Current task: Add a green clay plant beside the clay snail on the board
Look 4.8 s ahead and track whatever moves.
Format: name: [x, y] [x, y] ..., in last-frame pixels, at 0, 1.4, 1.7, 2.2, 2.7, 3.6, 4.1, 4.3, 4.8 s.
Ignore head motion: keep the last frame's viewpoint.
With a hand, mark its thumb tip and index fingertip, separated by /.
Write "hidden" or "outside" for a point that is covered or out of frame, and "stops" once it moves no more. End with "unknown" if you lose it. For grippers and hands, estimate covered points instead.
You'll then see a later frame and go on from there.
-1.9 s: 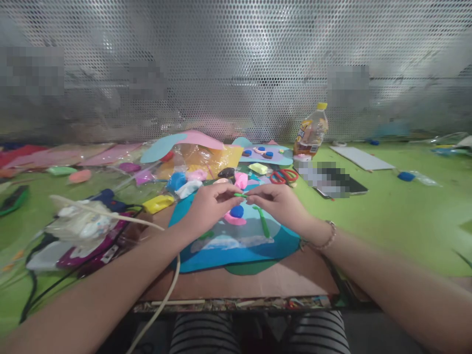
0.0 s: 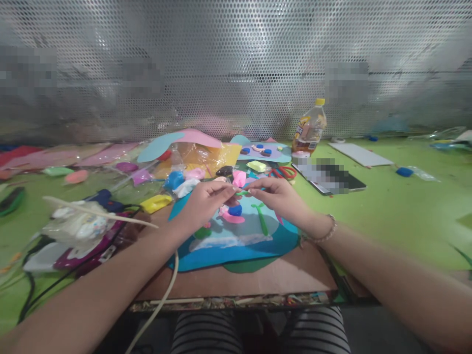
small green clay leaf: [242, 191] [242, 194] [251, 187] [241, 197] [248, 190] [251, 188] [243, 198] stops
right hand: [248, 193]/[244, 194] [247, 197]/[245, 197] [248, 187]/[262, 207] [245, 200]/[245, 199] [246, 191]/[259, 207] [249, 186]/[263, 205] [246, 201]/[246, 198] [245, 196]/[248, 201] [246, 199]/[248, 202]

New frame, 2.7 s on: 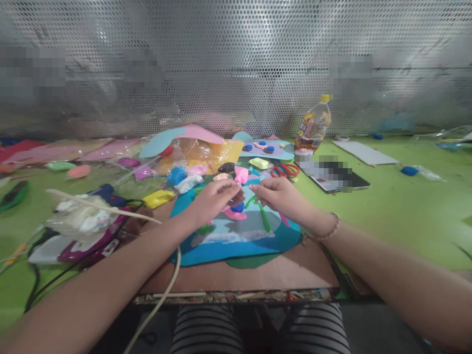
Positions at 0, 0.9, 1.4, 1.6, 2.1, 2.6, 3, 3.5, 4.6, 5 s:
small green clay leaf: [251, 187] [254, 185] [246, 194] stops
left hand: [242, 186]/[243, 196] [242, 186]/[242, 196] [237, 181]/[238, 191] [236, 181]/[238, 193] [237, 181]/[238, 193] [245, 191]/[244, 200] [247, 203]/[245, 204] [244, 198]/[241, 194] stops
right hand: [248, 187]/[261, 204] [251, 183]/[265, 202] [248, 197]/[249, 194] [248, 193]/[250, 198] [248, 195]/[250, 199] [247, 196]/[254, 208] [247, 192]/[256, 205] [248, 197]/[246, 196] stops

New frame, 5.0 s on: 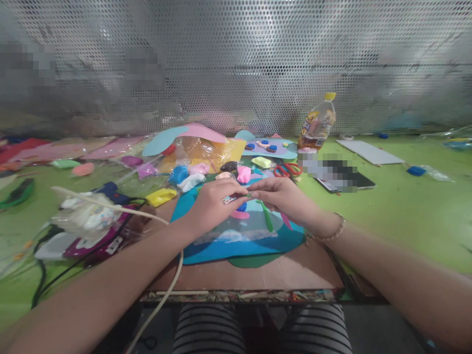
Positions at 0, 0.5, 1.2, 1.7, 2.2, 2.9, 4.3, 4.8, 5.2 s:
small green clay leaf: [250, 195] [248, 193] [250, 192] [251, 190] [247, 188] [248, 191] [248, 188] [250, 188] [279, 223]
pink sculpting tool: [286, 220] [286, 219] [287, 217] [287, 217] [286, 218] [286, 218] [286, 218] [288, 215] [303, 211]
left hand: [248, 197]/[249, 197] [249, 200]/[248, 194] [247, 195]/[247, 194] [245, 193]/[247, 192] [239, 184]/[241, 197] [246, 193]/[247, 193] [245, 192]/[245, 190] [248, 200]/[245, 187] [247, 194]/[246, 192]
right hand: [251, 196]/[246, 194] [252, 194]/[249, 191] [254, 189]/[251, 195] [256, 183]/[250, 192] [254, 189]/[250, 191] [254, 189]/[251, 193] [254, 189]/[253, 192] [255, 189]/[253, 191] [285, 220]/[282, 219]

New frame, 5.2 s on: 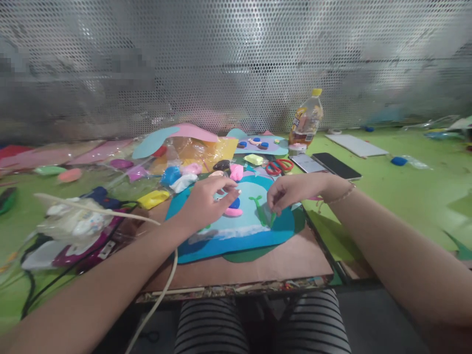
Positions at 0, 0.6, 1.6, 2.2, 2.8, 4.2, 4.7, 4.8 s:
pink sculpting tool: [293, 205] [311, 199] [311, 201] hidden hidden hidden hidden hidden
left hand: [238, 191]/[237, 190] [242, 199]/[242, 195] [257, 248]/[270, 224] [258, 247]/[270, 224] [259, 252]/[269, 224] [262, 249]/[268, 222] [264, 250]/[265, 223] [264, 250]/[265, 220]
right hand: [277, 214]/[274, 214] [273, 212]/[271, 211] [269, 207]/[275, 209] [265, 196]/[278, 201] [275, 191]/[269, 187] [271, 197]/[267, 192] [269, 200]/[266, 196] [273, 195]/[270, 192]

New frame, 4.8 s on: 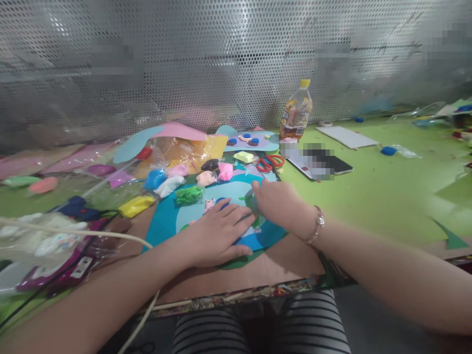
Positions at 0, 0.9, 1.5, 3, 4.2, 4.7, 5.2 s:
left hand: [254, 254]/[256, 221] [251, 244]/[259, 213] [251, 253]/[264, 227] [252, 256]/[264, 225] [249, 260]/[263, 231] [250, 255]/[254, 227] [250, 255]/[256, 227]
right hand: [264, 194]/[261, 191] [261, 186]/[262, 191] [248, 188]/[244, 182] [253, 189]/[246, 169] [252, 183]/[253, 163] [248, 192]/[238, 170] [249, 193]/[240, 172]

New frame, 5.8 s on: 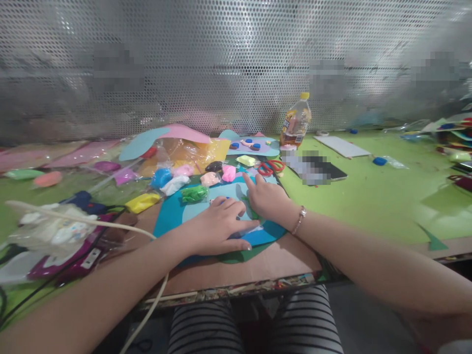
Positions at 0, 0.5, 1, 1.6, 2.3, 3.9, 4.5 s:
pink sculpting tool: hidden hidden [254, 174] [258, 186] [260, 192] hidden [256, 193]
left hand: [253, 250]/[259, 226] [254, 250]/[260, 225] [249, 231]/[253, 222] [252, 253]/[262, 230] [252, 249]/[258, 223] [256, 241]/[263, 218] [254, 253]/[265, 225]
right hand: [250, 192]/[244, 174] [254, 189]/[249, 171] [257, 168]/[251, 171] [257, 159]/[254, 175] [251, 164]/[255, 181] unknown

